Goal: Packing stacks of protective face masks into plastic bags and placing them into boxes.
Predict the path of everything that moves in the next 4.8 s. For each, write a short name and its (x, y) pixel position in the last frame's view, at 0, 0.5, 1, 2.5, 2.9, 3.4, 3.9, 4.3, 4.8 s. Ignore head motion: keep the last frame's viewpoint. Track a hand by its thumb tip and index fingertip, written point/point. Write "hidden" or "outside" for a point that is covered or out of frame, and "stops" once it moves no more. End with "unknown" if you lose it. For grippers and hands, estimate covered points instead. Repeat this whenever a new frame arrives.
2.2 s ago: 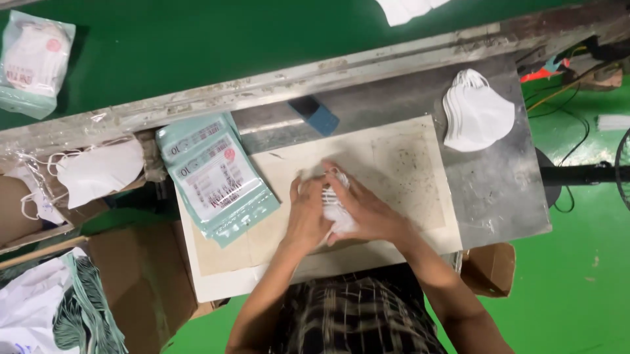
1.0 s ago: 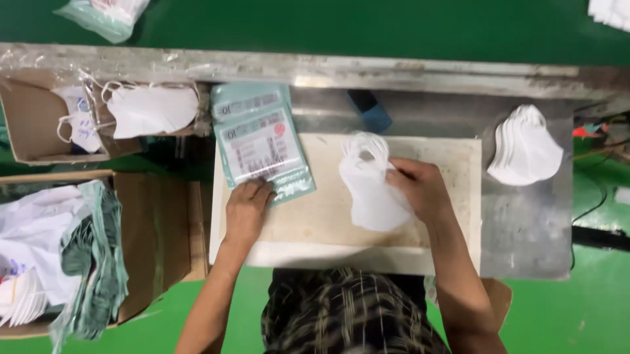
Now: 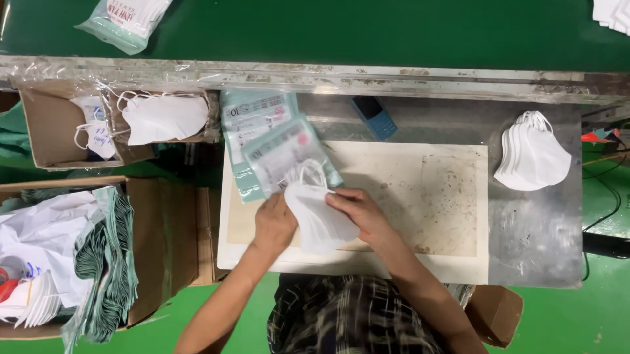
stack of white face masks: (318, 211) (355, 219) (354, 189) hidden hidden (302, 71) (295, 21) stops
teal printed plastic mask bag: (290, 157) (325, 162) (290, 173) (355, 205) (370, 203) (297, 54) (298, 14) stops
stack of white face masks: hidden hidden (533, 8) (533, 8) (533, 8) (533, 8) outside (555, 35) (411, 187)
left hand: (294, 210)/(293, 200) (342, 227)/(335, 215) (332, 205)/(324, 183) (335, 202)/(335, 195) (356, 200)/(359, 191) (280, 14)/(260, 19) outside (505, 41)/(518, 11) (379, 194)/(404, 157)
right hand: (332, 199)/(326, 194) (366, 203)/(364, 197) (374, 206)/(366, 184) (386, 206)/(387, 196) (384, 202)/(386, 192) (499, 107)/(521, 77) (575, 46)/(591, 26) (538, 74)/(598, 27) (408, 197)/(444, 151)

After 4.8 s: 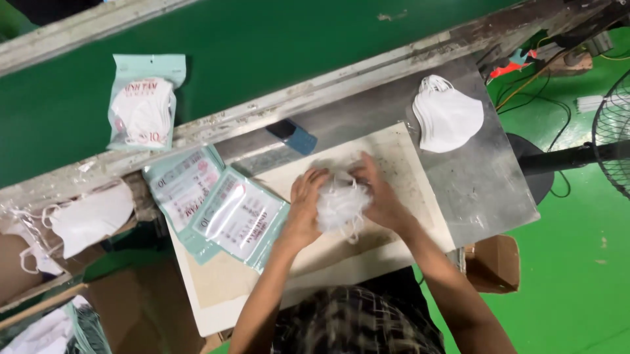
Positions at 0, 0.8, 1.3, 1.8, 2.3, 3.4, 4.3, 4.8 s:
stack of white face masks: (341, 203) (278, 315) (340, 223) (331, 211) (311, 229) (321, 235) (297, 238) hidden
teal printed plastic mask bag: (241, 218) (241, 218) (241, 218) (241, 218) (236, 220) (273, 204) (280, 243) (281, 241)
left hand: (320, 216)/(325, 175) (318, 227)/(315, 215) (323, 245)/(319, 223) (318, 225)/(310, 213) (264, 248)/(261, 239) (288, 257)/(269, 245) (323, 301)/(315, 287) (265, 252)/(260, 239)
right hand: (346, 210)/(360, 155) (394, 194)/(386, 159) (348, 223)/(340, 206) (342, 212)/(336, 202) (321, 214)/(316, 213) (321, 218)/(317, 212) (320, 232)/(310, 220) (326, 231)/(320, 217)

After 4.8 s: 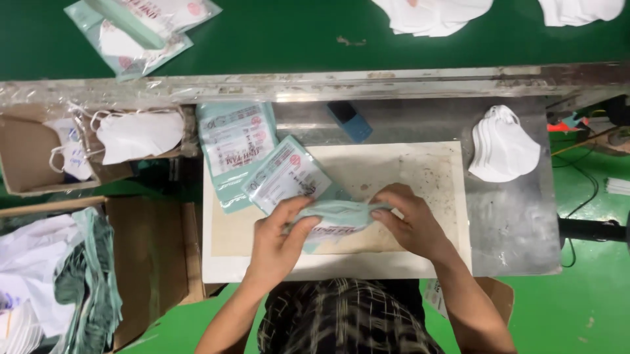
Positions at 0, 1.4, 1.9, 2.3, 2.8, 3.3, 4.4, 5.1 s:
teal printed plastic mask bag: (335, 215) (74, 74) hidden hidden hidden hidden hidden hidden
stack of white face masks: (140, 135) (140, 135) (148, 166) (147, 163) (157, 148) (155, 154) (263, 249) (287, 200)
teal printed plastic mask bag: (290, 177) (259, 232) (252, 232) stops
left hand: (315, 222)/(312, 209) (64, 191)/(51, 183) (120, 196)/(120, 185) (135, 208)/(127, 196) (139, 171)/(135, 158) (79, 176)/(72, 167) (239, 274)/(203, 244) outside
right hand: (375, 220)/(372, 205) (215, 198)/(200, 163) (146, 162)/(131, 150) (148, 186)/(124, 150) (153, 169)/(126, 140) (165, 155)/(131, 126) (270, 249)/(250, 201) (285, 211)/(282, 200)

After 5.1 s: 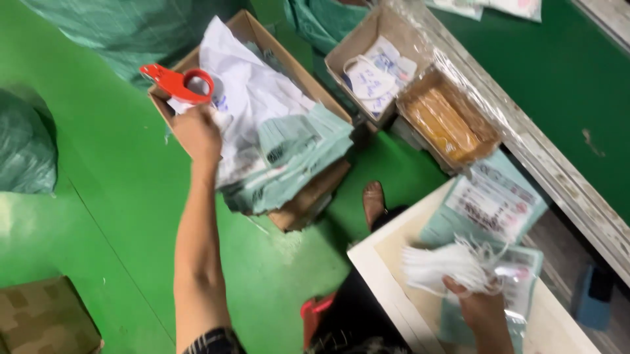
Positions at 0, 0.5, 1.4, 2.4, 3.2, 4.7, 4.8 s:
stack of white face masks: (448, 267) (460, 245) (342, 325) (379, 329) (347, 321) (200, 144) (205, 147)
rubber-banded bundle of white masks: (205, 114) (213, 115) (387, 290) (404, 344) (366, 339) (191, 150) (206, 150)
left hand: (215, 117)/(208, 113) (213, 129)/(200, 128) (357, 276)/(350, 258) (372, 338)/(373, 288) outside/(397, 324) (187, 151)/(193, 148) (178, 146)/(177, 149)
right hand: (448, 281)/(454, 270) (464, 257)/(470, 233) (381, 328)/(365, 314) (390, 332)/(394, 315) outside/(431, 312) (498, 328)/(491, 316) (497, 340)/(489, 328)

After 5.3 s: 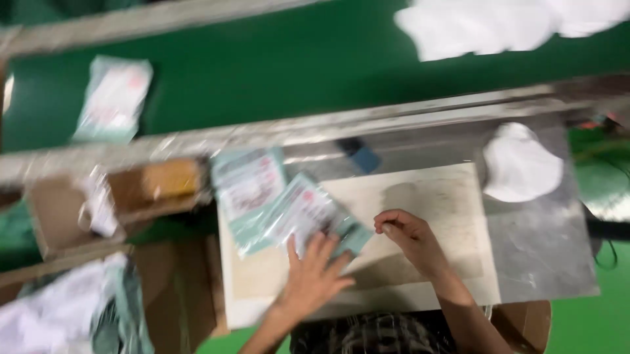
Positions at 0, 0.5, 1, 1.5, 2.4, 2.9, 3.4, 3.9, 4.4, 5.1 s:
stack of white face masks: (472, 25) (472, 25) (459, 49) (409, 207) (384, 315) (408, 227) (399, 226) (389, 248) (368, 265) (426, 249)
teal printed plastic mask bag: (315, 218) (366, 210) (366, 210) (366, 210) (366, 210) (366, 210) (366, 210) (333, 211) (339, 204) (356, 200)
left hand: (343, 273)/(337, 244) (405, 30)/(362, 23) (441, 71)/(434, 44) (405, 231)/(395, 183) (350, 242)/(346, 241) (388, 252)/(384, 233) (389, 239)/(390, 218) (340, 256)/(336, 246) (341, 261)/(338, 252) (354, 255)/(353, 241)
right hand: (386, 224)/(378, 221) (517, 55)/(528, 36) (482, 83)/(518, 33) (411, 221)/(435, 176) (468, 205)/(453, 186) (411, 232)/(407, 200) (410, 238)/(406, 211) (401, 241)/(395, 227) (373, 246)/(363, 238) (434, 231)/(427, 226)

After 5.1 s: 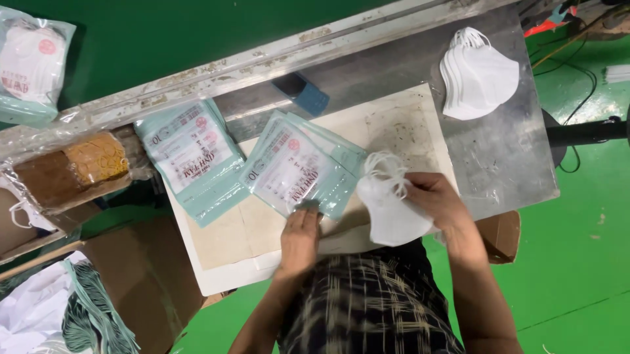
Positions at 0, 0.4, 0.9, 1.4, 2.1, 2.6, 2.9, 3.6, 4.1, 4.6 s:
stack of white face masks: (394, 206) (344, 227) (351, 219) (317, 191) hidden hidden hidden hidden outside (123, 6)
teal printed plastic mask bag: (297, 169) (293, 168) (311, 194) (240, 191) (328, 228) (321, 207) (338, 199) (339, 165) outside outside
left hand: (317, 220)/(316, 206) (311, 222)/(308, 212) (346, 232)/(341, 220) (307, 210)/(295, 192) (321, 230)/(316, 210) (299, 208)/(296, 198) (320, 194)/(317, 185) (310, 145)/(306, 145) (140, 1)/outside outside
right hand: (401, 187)/(395, 181) (351, 207)/(342, 201) (355, 205)/(351, 197) (332, 195)/(335, 160) (340, 219)/(334, 216) (355, 195)/(357, 182) (358, 191)/(363, 184) (371, 155)/(372, 140) outside outside

